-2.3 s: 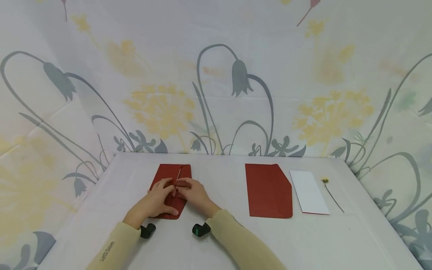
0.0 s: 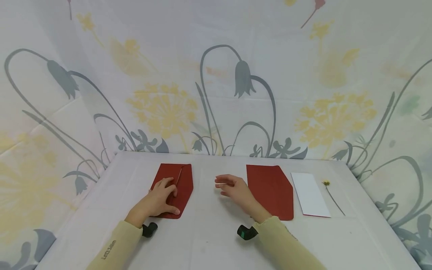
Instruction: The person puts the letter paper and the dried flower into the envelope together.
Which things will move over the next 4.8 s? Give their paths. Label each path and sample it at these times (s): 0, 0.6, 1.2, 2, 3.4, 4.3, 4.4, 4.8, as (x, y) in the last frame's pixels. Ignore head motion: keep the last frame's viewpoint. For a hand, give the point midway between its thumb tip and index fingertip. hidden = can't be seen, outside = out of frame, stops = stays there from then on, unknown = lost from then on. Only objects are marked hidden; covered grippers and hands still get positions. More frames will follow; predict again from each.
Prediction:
right hand: (220, 181) (251, 177) (290, 178) (288, 199) (282, 208) stops

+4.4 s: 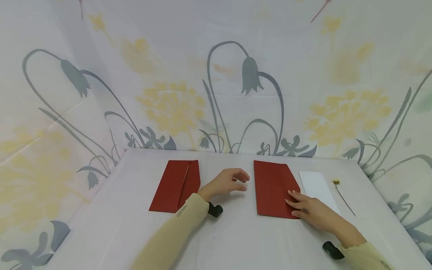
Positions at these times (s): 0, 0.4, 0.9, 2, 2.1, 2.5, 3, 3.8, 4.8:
left hand: (249, 184) (263, 183) (265, 189) (276, 192) (278, 193) (283, 193) (282, 194) (283, 197) (284, 198)

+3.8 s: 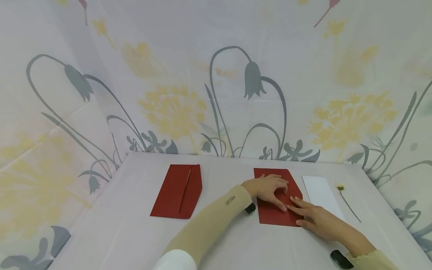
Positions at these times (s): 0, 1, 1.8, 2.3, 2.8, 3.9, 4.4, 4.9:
right hand: (291, 214) (292, 213) (292, 213) (292, 211) (309, 206) (338, 198) (330, 200) (330, 202)

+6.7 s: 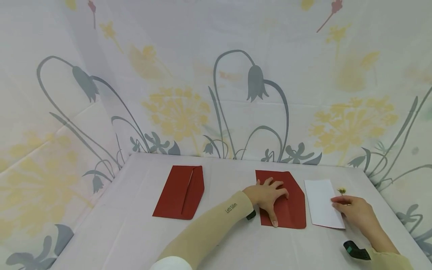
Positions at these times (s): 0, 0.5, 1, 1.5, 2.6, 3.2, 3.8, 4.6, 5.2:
white folded letter paper: (324, 203) (326, 201) (328, 190) (314, 191) (302, 200) (298, 201) (296, 201) (294, 200) (292, 200)
right hand: (334, 201) (337, 199) (340, 190) (325, 193) (311, 200) (306, 201) (302, 200) (296, 199) (292, 198)

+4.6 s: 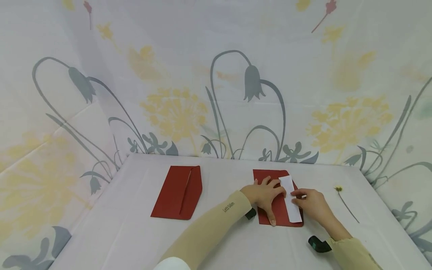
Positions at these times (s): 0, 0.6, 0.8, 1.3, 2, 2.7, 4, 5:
white folded letter paper: (291, 199) (289, 198) (289, 199) (289, 198) (287, 199) (283, 186) (281, 182) hidden
right hand: (294, 198) (290, 197) (290, 197) (294, 197) (291, 201) (289, 199) (290, 189) (301, 195)

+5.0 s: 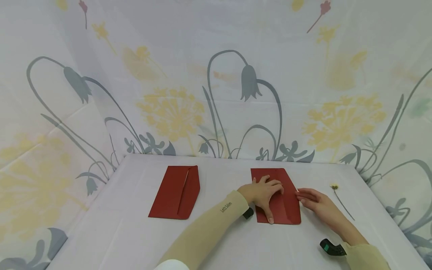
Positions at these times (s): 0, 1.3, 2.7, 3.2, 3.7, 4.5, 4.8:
yellow dried flower with stem: (342, 202) (342, 202) (333, 201) (334, 200) (335, 200) (334, 196) (326, 194)
right hand: (298, 193) (341, 193) (339, 202) (338, 202) (339, 202) (336, 200) (327, 198)

